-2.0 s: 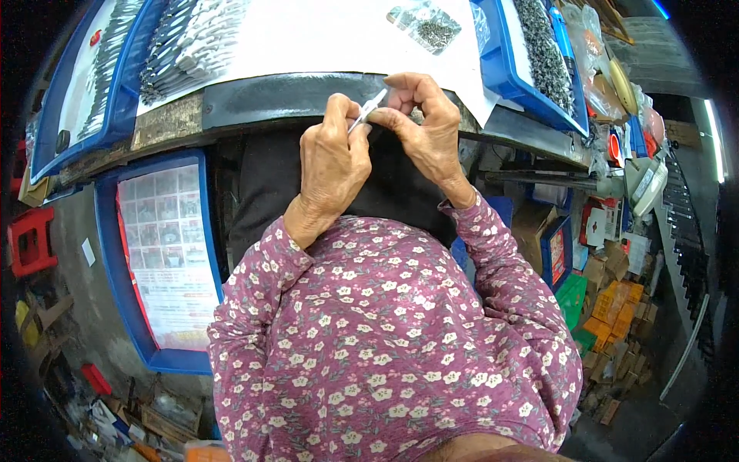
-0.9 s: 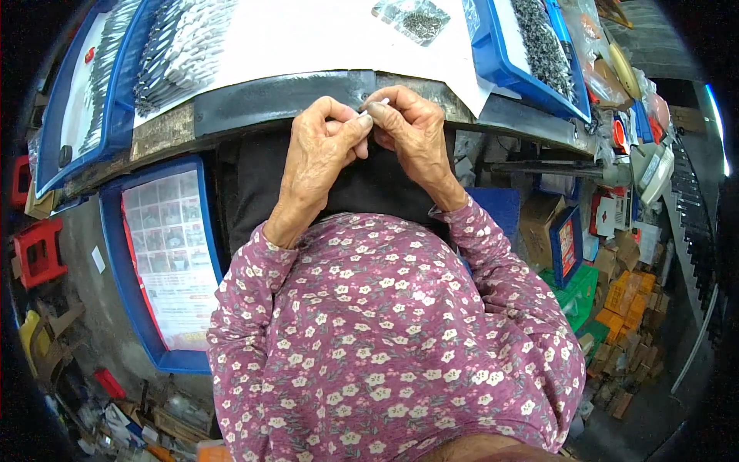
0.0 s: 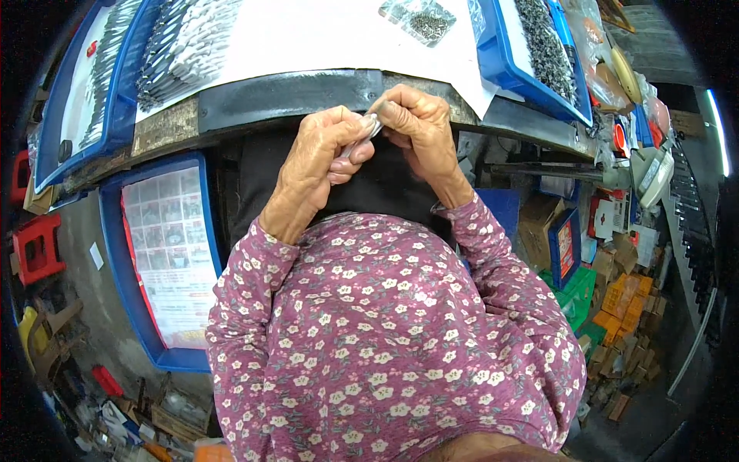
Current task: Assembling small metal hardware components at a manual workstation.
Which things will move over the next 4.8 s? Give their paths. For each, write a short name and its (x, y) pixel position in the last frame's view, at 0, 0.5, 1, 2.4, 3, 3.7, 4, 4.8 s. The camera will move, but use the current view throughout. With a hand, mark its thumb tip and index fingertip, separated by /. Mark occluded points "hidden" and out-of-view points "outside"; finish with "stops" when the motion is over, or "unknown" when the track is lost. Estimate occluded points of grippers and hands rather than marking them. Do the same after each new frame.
metal drawing compass with white cap: (364, 131) (355, 113) (321, 104) outside outside hidden hidden hidden
left hand: (367, 118)/(366, 134) (355, 111)/(349, 117) (316, 96)/(316, 91) (109, 94)/(101, 88) (105, 93)/(106, 85) (110, 100)/(115, 76) (113, 104)/(111, 82) (107, 110)/(111, 93)
right hand: (383, 104)/(375, 112) (371, 93)/(355, 98) (343, 96)/(315, 81) outside outside outside (289, 3)/outside (499, 2)/(498, 2)

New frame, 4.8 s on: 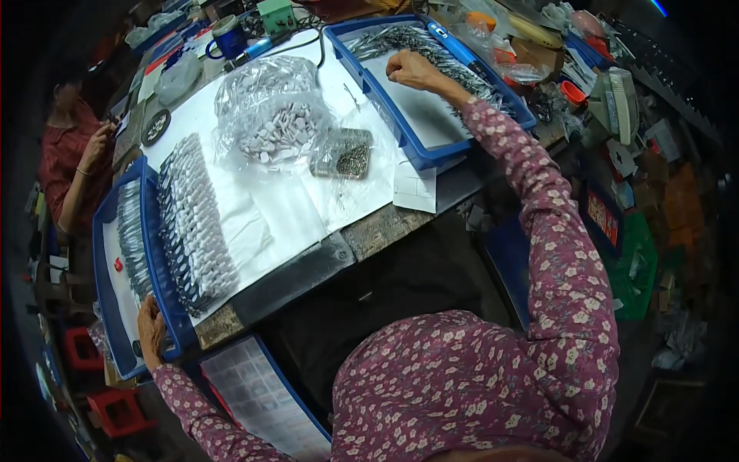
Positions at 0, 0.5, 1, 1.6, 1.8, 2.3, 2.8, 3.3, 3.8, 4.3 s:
metal compass leg with dark tip: hidden hidden hidden hidden (384, 12) (392, 31) (242, 109) (253, 208) (274, 248) (280, 258)
plain silver compass leg: hidden hidden hidden hidden hidden hidden hidden hidden (154, 325) (131, 343)
left hand: (158, 311)/(155, 297) (162, 319)/(154, 310) (162, 320)/(159, 314) (159, 318)/(158, 319) (159, 319)/(158, 319) (154, 322)/(151, 319) (150, 326)/(147, 322) (148, 313)/(146, 312) (151, 334)/(148, 329) (113, 353)/(117, 347)
right hand: (392, 77)/(392, 76) (382, 46)/(381, 40) (378, 37)/(375, 33) (382, 27)/(376, 22) (383, 19)/(387, 13) (382, 13)/(380, 10) (243, 101)/(236, 99) (249, 201)/(247, 204) (271, 253)/(273, 256) (277, 267)/(287, 268)

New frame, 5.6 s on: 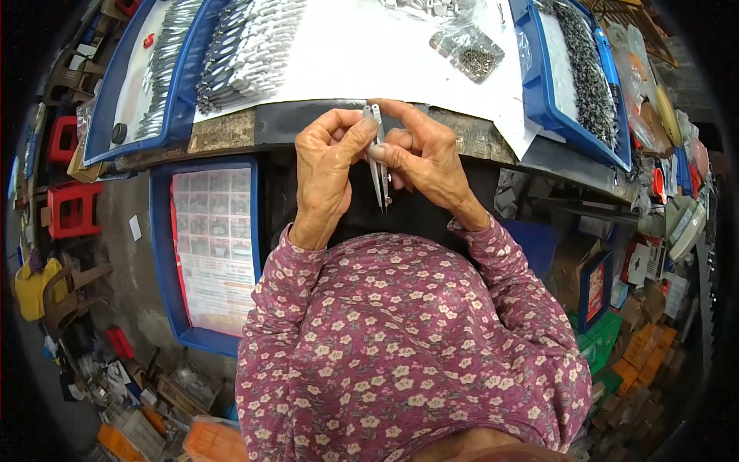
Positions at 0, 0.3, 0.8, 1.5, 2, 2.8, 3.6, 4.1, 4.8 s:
metal compass leg with dark tip: (382, 158) (383, 162) (387, 172) (397, 102) (382, 103) (373, 103) (363, 111) (364, 151) hidden
plain silver compass leg: (373, 161) (377, 164) (382, 172) (391, 99) (377, 100) (368, 100) (358, 109) (360, 149) hidden
white plastic compass cap: hidden hidden hidden hidden hidden outside (385, 91) (382, 142) (385, 183)
left hand: (369, 120)/(369, 121) (372, 119)/(374, 122) (387, 137)/(388, 142) (390, 107)/(384, 105) (379, 111)/(373, 107) (371, 111)/(363, 107) (366, 117)/(357, 110) (368, 154)/(361, 146) (378, 189)/(371, 180)
right hand: (374, 150)/(375, 106) (376, 148)/(374, 107) (398, 127)/(387, 124) (421, 6)/(418, 4) (423, 3)/(431, 1) (413, 7)/(415, 1) (394, 96)/(385, 80) (397, 145)/(382, 127) (401, 188)/(387, 177)

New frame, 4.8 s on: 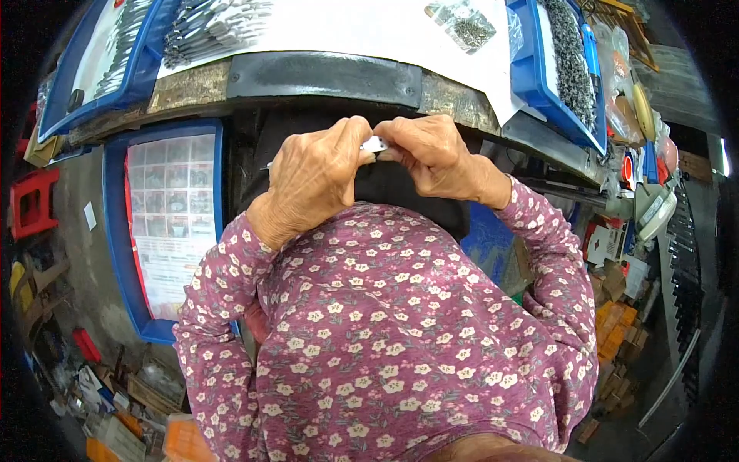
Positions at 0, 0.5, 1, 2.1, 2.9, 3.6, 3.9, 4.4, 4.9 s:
white plastic compass cap: (375, 144) (374, 156) (375, 174) (371, 141) (370, 84) (381, 84) (390, 86) (402, 91) (408, 73)
left hand: (367, 151)/(360, 140) (364, 161)/(359, 153) (368, 177)/(361, 169) (355, 145)/(357, 135) (357, 92)/(348, 80) (366, 94)/(358, 84) (376, 97)/(368, 87) (392, 101)/(383, 95) (398, 81)/(395, 80)
right hand: (391, 150)/(379, 137) (383, 164)/(377, 151) (384, 181)/(380, 169) (375, 150)/(369, 134) (377, 94)/(370, 71) (428, 65)/(420, 52) (474, 36)/(475, 32) (467, 33)/(467, 31) (480, 33)/(470, 30)

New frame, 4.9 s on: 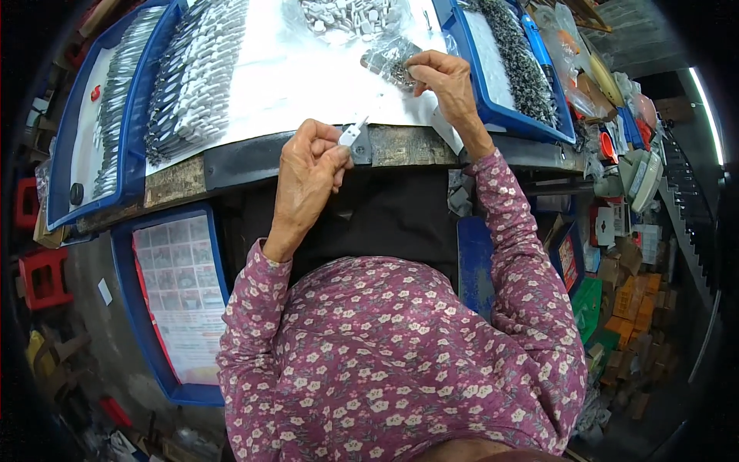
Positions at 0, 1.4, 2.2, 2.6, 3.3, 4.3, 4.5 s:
white plastic compass cap: (351, 135) (342, 121) (338, 121) (339, 124) (343, 131) (350, 142) (345, 140)
tiny metal screw: (409, 68) (348, 121) hidden hidden hidden hidden hidden
left hand: (344, 146)/(342, 145) (335, 132)/(326, 126) (333, 123)/(331, 131) (332, 123)/(332, 132) (337, 130)/(335, 145) (349, 142)/(340, 154) (341, 141)/(335, 153)
right hand: (414, 70)/(406, 69) (354, 122)/(355, 107) (350, 114)/(336, 114) (351, 118)/(339, 116) (352, 121)/(340, 124) (363, 130)/(349, 135) (389, 103)/(378, 100)

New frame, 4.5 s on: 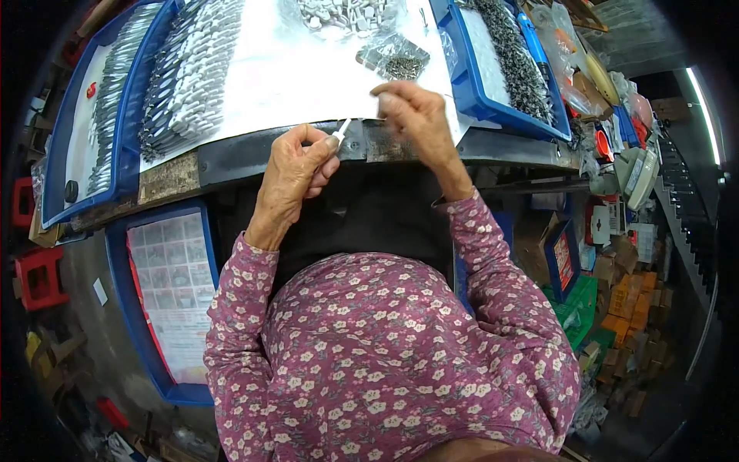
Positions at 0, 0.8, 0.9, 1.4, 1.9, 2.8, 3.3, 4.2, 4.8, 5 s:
tiny metal screw: hidden hidden (403, 64) (359, 99) (337, 128) hidden hidden hidden hidden hidden
left hand: (335, 136)/(329, 148) (332, 142)/(324, 147) (333, 142)/(325, 146) (339, 138)/(332, 141) (334, 137)/(327, 140) (332, 139)/(326, 131) (337, 142)/(332, 140) (336, 129)/(335, 137) (333, 126)/(332, 140) (333, 128)/(330, 141)
right hand: (384, 98)/(374, 96) (408, 66)/(407, 67) (409, 65)/(407, 67) (367, 101)/(364, 99) (344, 127)/(345, 124) (345, 129)/(345, 109) (348, 131)/(342, 118) (349, 118)/(344, 118) (350, 117)/(344, 124) (346, 116)/(342, 124)

